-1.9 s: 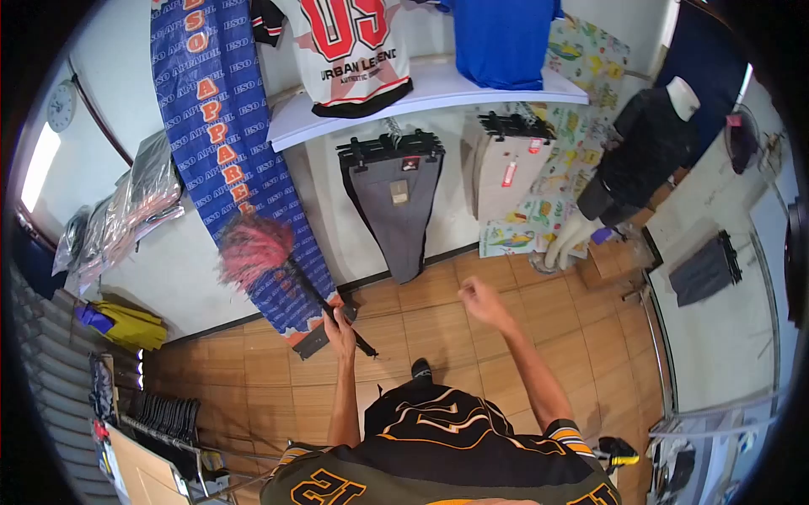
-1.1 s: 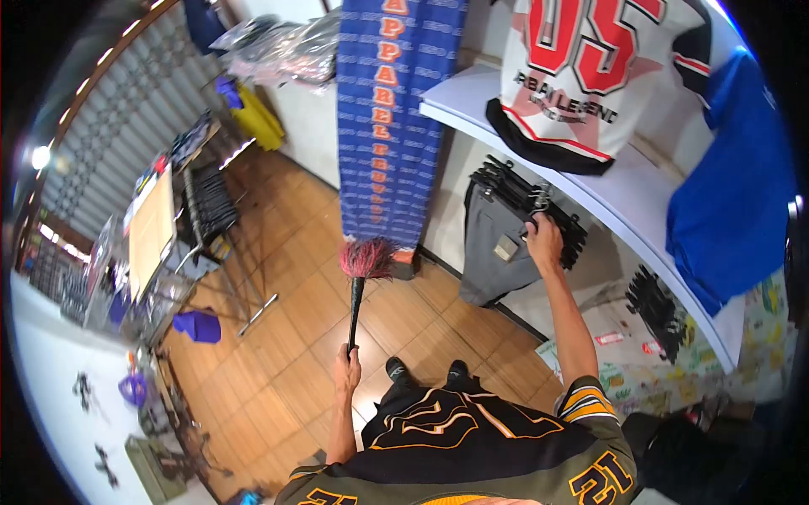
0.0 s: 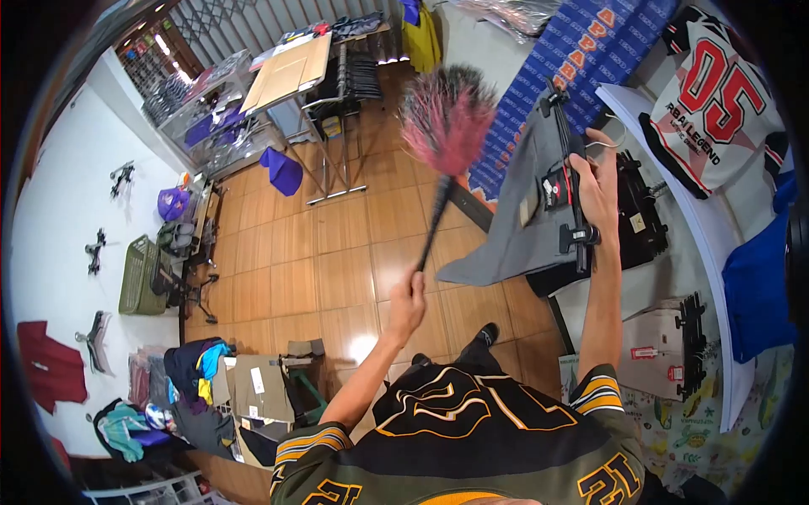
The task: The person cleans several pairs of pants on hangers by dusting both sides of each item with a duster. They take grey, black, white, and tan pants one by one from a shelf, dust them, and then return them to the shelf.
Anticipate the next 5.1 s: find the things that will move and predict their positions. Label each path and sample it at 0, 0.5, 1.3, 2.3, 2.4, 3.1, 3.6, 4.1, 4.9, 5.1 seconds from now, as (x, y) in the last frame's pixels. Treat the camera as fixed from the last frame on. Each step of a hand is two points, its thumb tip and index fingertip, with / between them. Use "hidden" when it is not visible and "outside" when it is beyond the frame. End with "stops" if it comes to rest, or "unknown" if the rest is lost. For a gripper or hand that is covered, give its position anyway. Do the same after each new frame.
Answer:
pink feather duster with black handle: (447, 177) (366, 202) (280, 202) (413, 296) (374, 267) (296, 209) (335, 381) (357, 456) (330, 473) (342, 474)
grey pants on a clip hanger: (533, 215) (487, 203) (488, 237) (503, 170) (499, 165) (423, 160) (296, 203) (237, 295) (256, 365) (254, 378)
left hand: (423, 276)/(424, 266) (368, 295)/(368, 287) (307, 289)/(310, 281) (386, 319)/(385, 314) (364, 308)/(362, 304) (325, 288)/(326, 286) (346, 405)/(347, 409) (375, 466)/(388, 467) (351, 478)/(358, 475) (361, 477)/(366, 473)
right hand: (577, 156)/(583, 138) (505, 140)/(498, 94) (487, 186)/(504, 171) (538, 61)/(538, 85) (536, 52)/(534, 76) (392, 45)/(392, 58) (205, 174)/(207, 166) (178, 291)/(177, 282) (229, 383)/(221, 376) (246, 409)/(231, 398)

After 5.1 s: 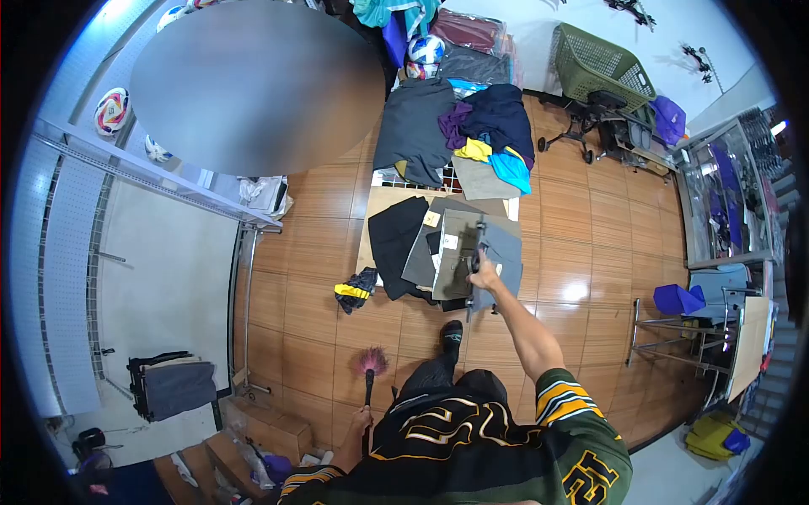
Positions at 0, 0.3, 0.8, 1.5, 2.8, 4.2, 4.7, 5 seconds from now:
pink feather duster with black handle: (369, 375) (382, 362) (452, 352) (538, 476) outside outside (546, 451) (621, 465)
grey pants on a clip hanger: (496, 259) (480, 268) stops
left hand: (366, 403)/(372, 411) (373, 393)/(377, 402) (421, 363)/(414, 370) (514, 467)/(514, 459) outside outside (527, 439)/(528, 430) (571, 460)/(579, 450)
right hand: (467, 279)/(481, 247) (467, 306)/(474, 293) (526, 451)/(527, 447) outside outside unknown

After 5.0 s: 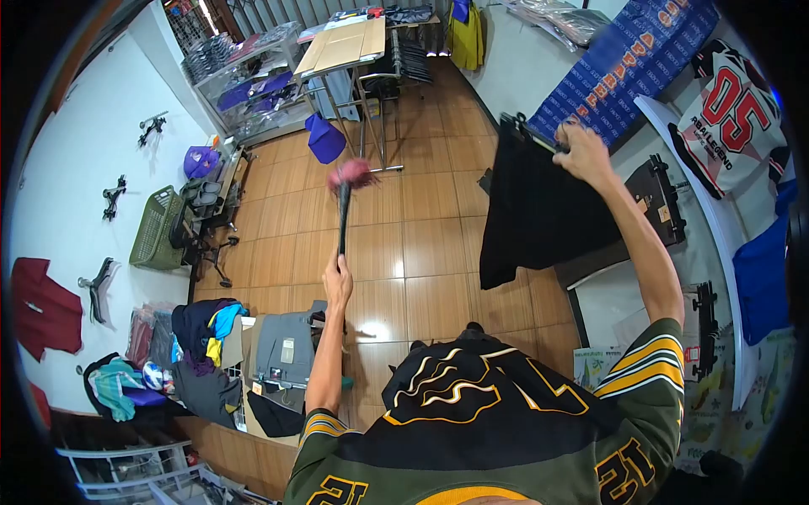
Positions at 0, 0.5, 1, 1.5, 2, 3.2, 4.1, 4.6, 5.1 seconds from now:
pink feather duster with black handle: (345, 192) (484, 232) (415, 139) (387, 150) (387, 236) (368, 404) (344, 416) (379, 412) (330, 402)
black pants on a clip hanger: (541, 215) (531, 190) (521, 188) (516, 170) (493, 150) (283, 245) (273, 327) (284, 347) (284, 347)
left hand: (341, 256)/(338, 249) (437, 284)/(438, 276) (402, 251)/(399, 230) (375, 256)/(376, 242) (366, 285)/(365, 276) (382, 421)/(390, 420) (376, 416)/(383, 412) (404, 406)/(408, 399) (354, 421)/(362, 419)
right hand: (559, 158)/(569, 144) (548, 119)/(551, 116) (542, 84)/(527, 74) (543, 57)/(528, 50) (501, 33)/(487, 22) (233, 226)/(224, 225) (237, 343)/(232, 334) (298, 350)/(299, 347) (383, 256)/(384, 259)

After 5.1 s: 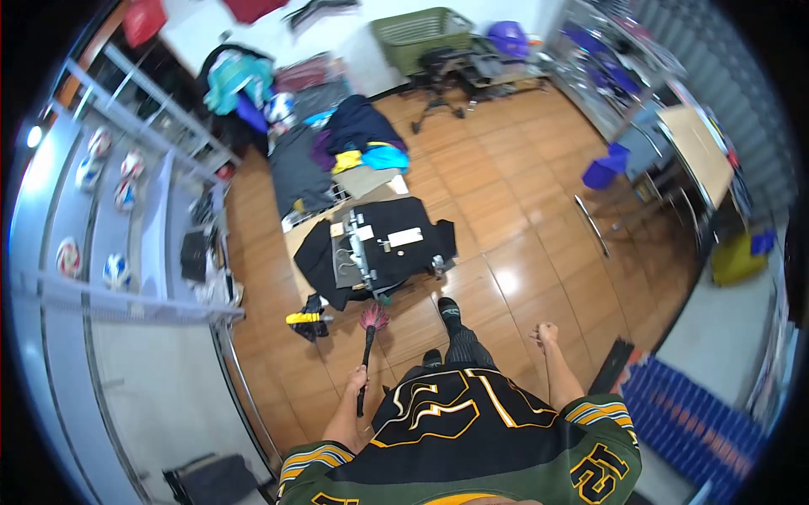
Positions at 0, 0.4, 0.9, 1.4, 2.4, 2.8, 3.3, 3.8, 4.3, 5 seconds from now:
pink feather duster with black handle: (370, 331) (446, 343) (544, 396) (586, 431) (722, 409) (590, 403) (568, 441) (575, 444) (623, 337) (549, 404)
dark brown pants on a clip hanger: outside outside outside outside outside outside outside outside (618, 503) outside
left hand: (363, 364)/(369, 369) (417, 367)/(415, 370) (513, 404)/(511, 396) (553, 435)/(553, 426) (626, 459)/(645, 445) (547, 405)/(562, 396) (516, 422)/(532, 415) (522, 427)/(538, 424) (554, 368)/(566, 352) (519, 398)/(531, 391)
right hand: (539, 324)/(536, 325) (521, 453)/(516, 451) outside outside outside unknown

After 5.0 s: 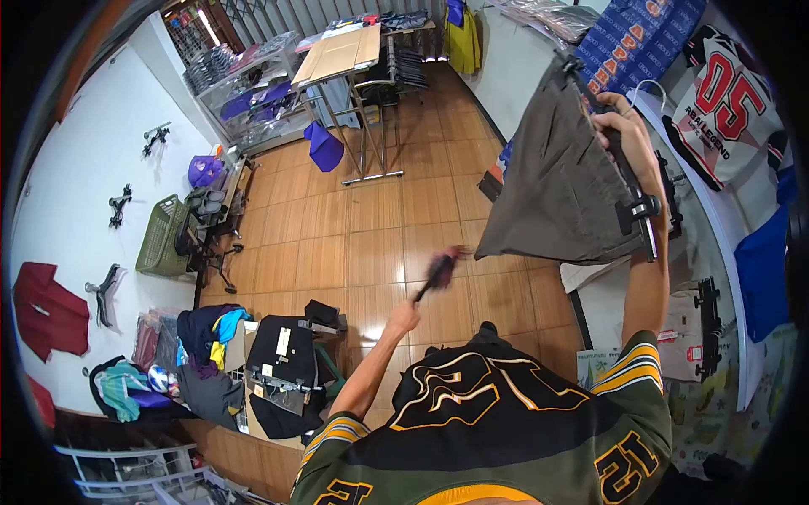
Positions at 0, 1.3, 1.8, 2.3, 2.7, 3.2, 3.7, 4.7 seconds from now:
pink feather duster with black handle: (439, 271) (416, 249) (401, 323) (353, 374) (349, 422) (345, 434) (335, 438) (324, 421)
dark brown pants on a clip hanger: (562, 183) (570, 178) (486, 162) (361, 221) (288, 248) (253, 294) (266, 330) (286, 350)
left hand: (417, 300)/(418, 286) (404, 292)/(403, 278) (379, 352)/(382, 344) (371, 406)/(368, 403) (382, 437)/(386, 439) (378, 430)/(383, 427) (372, 421)/(377, 417) (358, 430)/(363, 428)
right hand: (599, 113)/(595, 100) (624, 75)/(600, 53) (484, 59)/(466, 40) (303, 179)/(292, 166) (237, 225)/(230, 216) (219, 277)/(216, 273) (237, 344)/(233, 335) (351, 283)/(355, 285)

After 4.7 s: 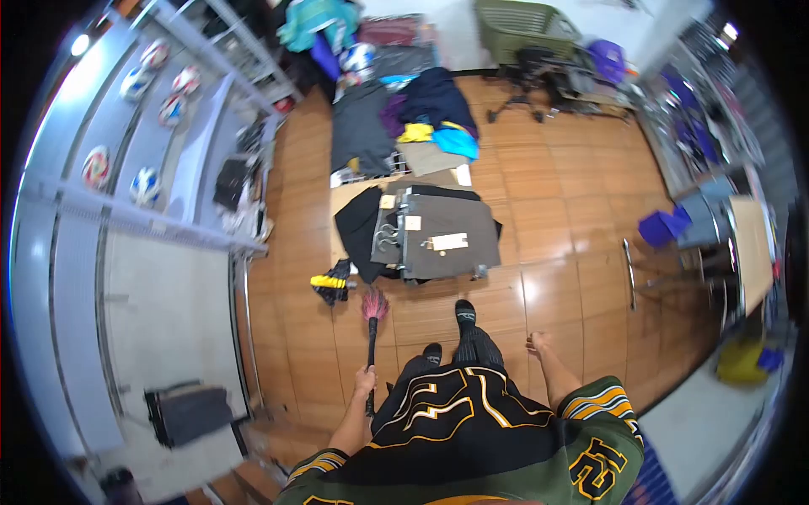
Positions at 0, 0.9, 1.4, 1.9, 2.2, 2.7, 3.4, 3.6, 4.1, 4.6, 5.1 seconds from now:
pink feather duster with black handle: (373, 321) (473, 376) (557, 460) (536, 444) (582, 465) outside (529, 454) (554, 420) (500, 414) (522, 441) (628, 368)
left hand: (372, 366)/(374, 366) (442, 389)/(437, 386) (508, 463)/(513, 454) (492, 450)/(496, 438) (529, 471)/(536, 462) outside (479, 433)/(495, 431) (495, 421)/(514, 414) (477, 410)/(488, 405) (475, 419)/(491, 417) (524, 414)/(534, 395)
right hand: (532, 333)/(529, 335) outside outside outside outside outside unknown

